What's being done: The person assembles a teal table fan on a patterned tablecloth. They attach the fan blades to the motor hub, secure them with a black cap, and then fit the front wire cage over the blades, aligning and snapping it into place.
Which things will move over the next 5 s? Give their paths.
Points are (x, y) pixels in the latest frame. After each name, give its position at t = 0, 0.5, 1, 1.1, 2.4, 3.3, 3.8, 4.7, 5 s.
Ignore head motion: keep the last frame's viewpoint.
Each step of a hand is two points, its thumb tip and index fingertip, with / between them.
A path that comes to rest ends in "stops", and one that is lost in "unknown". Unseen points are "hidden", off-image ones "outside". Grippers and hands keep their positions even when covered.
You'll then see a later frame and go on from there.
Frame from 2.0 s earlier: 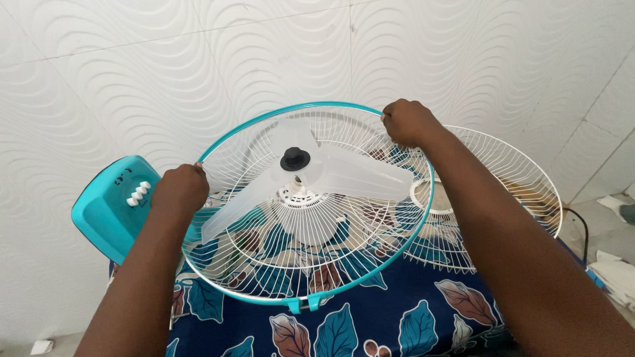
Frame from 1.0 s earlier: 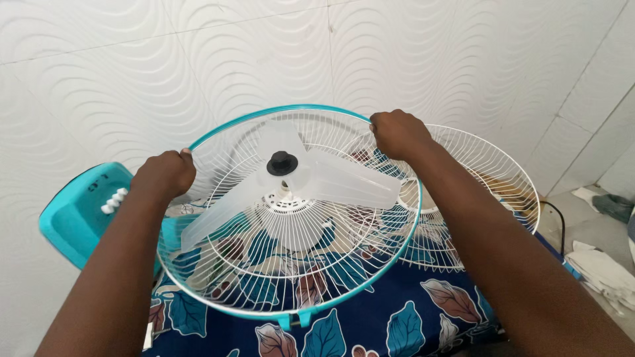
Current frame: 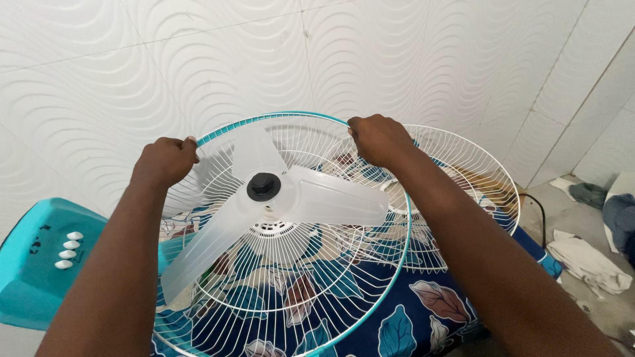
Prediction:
teal plastic rim ring: (280, 238) (278, 236) (277, 232) (279, 227) (272, 229) (271, 223) (271, 227) stops
left hand: (191, 140)/(194, 161) (191, 137)/(189, 155) (193, 140)/(185, 150) (192, 141)/(186, 150) (155, 188)/(155, 172) (132, 244)/(142, 229) (134, 239)/(129, 238) (127, 286)/(132, 265) (123, 285)/(124, 266)
right hand: (353, 131)/(357, 133) (353, 131)/(360, 131) (352, 133)/(358, 130) (352, 132)/(359, 131) (353, 135)/(362, 136) (373, 149)/(380, 149) (393, 174)/(389, 165) (394, 179)/(395, 185) (396, 183)/(398, 186)

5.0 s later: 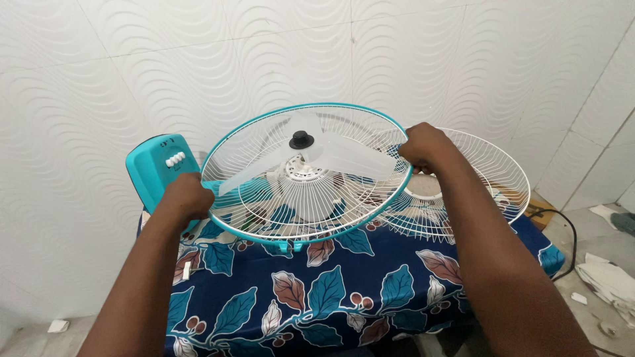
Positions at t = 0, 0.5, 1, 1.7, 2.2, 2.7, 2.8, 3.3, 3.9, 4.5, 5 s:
left hand: (202, 197)/(202, 188) (209, 187)/(209, 195) (259, 211)/(217, 194) (265, 221)/(258, 205) (263, 216)/(257, 204) (265, 218)/(256, 202) (257, 209)/(252, 203) (194, 168)/(214, 179) (207, 158)/(213, 170) (221, 146)/(212, 162) (214, 150)/(214, 148)
right hand: (407, 152)/(408, 156) (412, 155)/(412, 164) (410, 152)/(412, 154) (374, 149)/(399, 147) (365, 201)/(365, 168) (383, 175)/(388, 160) (386, 166)/(391, 157) (399, 141)/(414, 128) (398, 120)/(400, 125) (385, 120)/(397, 121) (390, 115)/(390, 115)

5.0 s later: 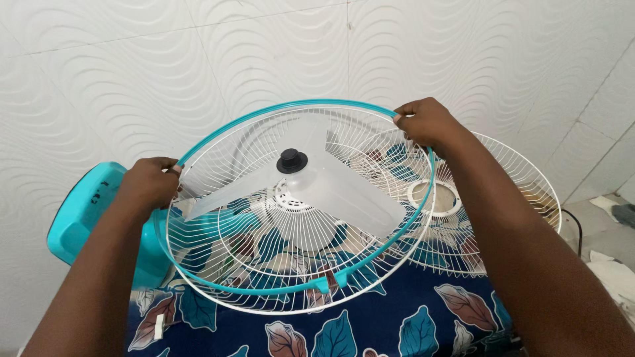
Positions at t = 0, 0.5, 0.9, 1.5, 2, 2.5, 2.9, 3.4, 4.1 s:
teal plastic rim ring: (296, 196) (296, 200) (295, 202) (301, 209) (297, 204) (299, 197) (300, 198) stops
left hand: (179, 170)/(180, 166) (185, 167)/(185, 176) (185, 176)/(180, 178) (187, 177)/(179, 185) (179, 182)/(179, 183) (177, 181)/(178, 177) (181, 177)/(179, 176) (191, 166)/(185, 170) (185, 171)/(189, 179)
right hand: (397, 120)/(396, 118) (395, 120)/(394, 123) (397, 122)/(396, 124) (412, 141)/(407, 128) (420, 154)/(413, 139) (420, 137)/(415, 131) (420, 136)/(417, 143) (416, 132)/(408, 135) (406, 133)/(406, 136)

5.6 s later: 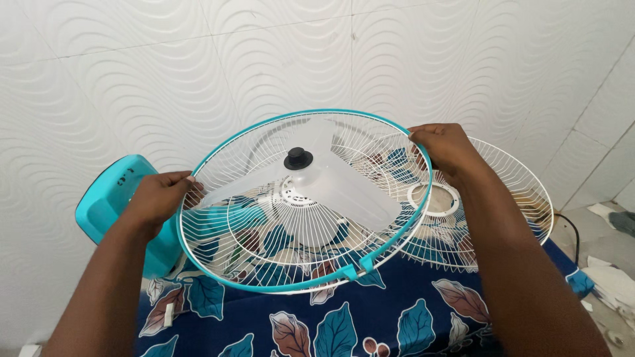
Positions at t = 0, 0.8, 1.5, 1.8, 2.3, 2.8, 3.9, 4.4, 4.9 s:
teal table fan with blades and rear cage: (298, 193) (300, 202) stops
left hand: (190, 180)/(196, 177) (186, 196)/(180, 190) (183, 221)/(174, 203) (188, 232)/(185, 210) (216, 272)/(186, 214) (205, 264)/(195, 244) (212, 273)/(217, 259) (210, 273)/(216, 260) (216, 273)/(218, 259)
right hand: (412, 139)/(406, 138) (421, 145)/(417, 144) (418, 149)/(413, 147) (423, 154)/(417, 144) (424, 159)/(415, 152) (435, 167)/(420, 160) (402, 246)/(418, 196) (392, 256)/(411, 218) (378, 259)/(391, 227)

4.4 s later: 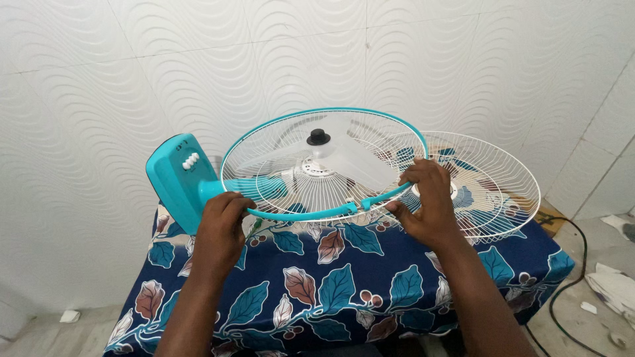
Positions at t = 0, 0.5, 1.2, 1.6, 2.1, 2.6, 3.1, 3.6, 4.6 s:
teal plastic rim ring: (324, 164) (324, 163) (327, 163) (326, 163) (326, 164) (325, 164) (324, 163) (324, 163) (323, 182)
left hand: (245, 214)/(250, 204) (250, 214)/(252, 202) (248, 214)/(254, 202) (248, 216)/(255, 203) (259, 220)/(262, 203) (253, 219)/(273, 195) (252, 215)/(269, 194) (251, 213)/(252, 200) (228, 184)/(230, 195)
right hand: (384, 206)/(401, 181) (373, 209)/(386, 188) (373, 218)/(392, 193) (374, 215)/(395, 191) (380, 210)/(392, 196) (386, 203)/(381, 185) (386, 201)/(378, 184) (386, 206)/(392, 191) (394, 198)/(398, 184)

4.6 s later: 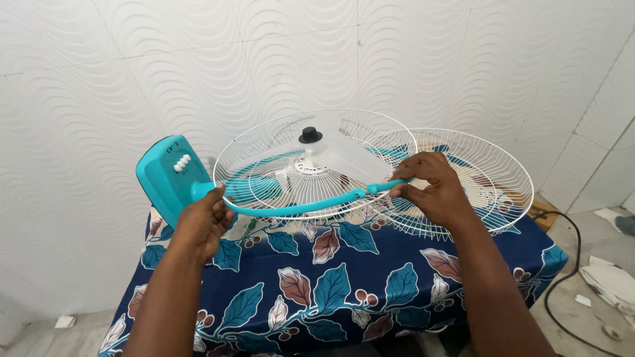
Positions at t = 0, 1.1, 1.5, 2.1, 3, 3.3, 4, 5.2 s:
teal plastic rim ring: (317, 180) (318, 175) (317, 172) (318, 166) (316, 168) (315, 168) (314, 168) (317, 178)
left hand: (222, 185)/(224, 196) (218, 191)/(216, 191) (220, 188)/(220, 188) (225, 178)/(220, 177) (226, 177)/(219, 171) (225, 178)/(218, 171) (226, 182)/(218, 171) (226, 160)/(228, 169)
right hand: (389, 195)/(393, 181) (393, 200)/(402, 184) (390, 194)/(399, 177) (391, 187)/(400, 161) (409, 153)/(398, 126) (405, 152)/(393, 122) (405, 140)/(410, 110) (408, 135)/(408, 129)

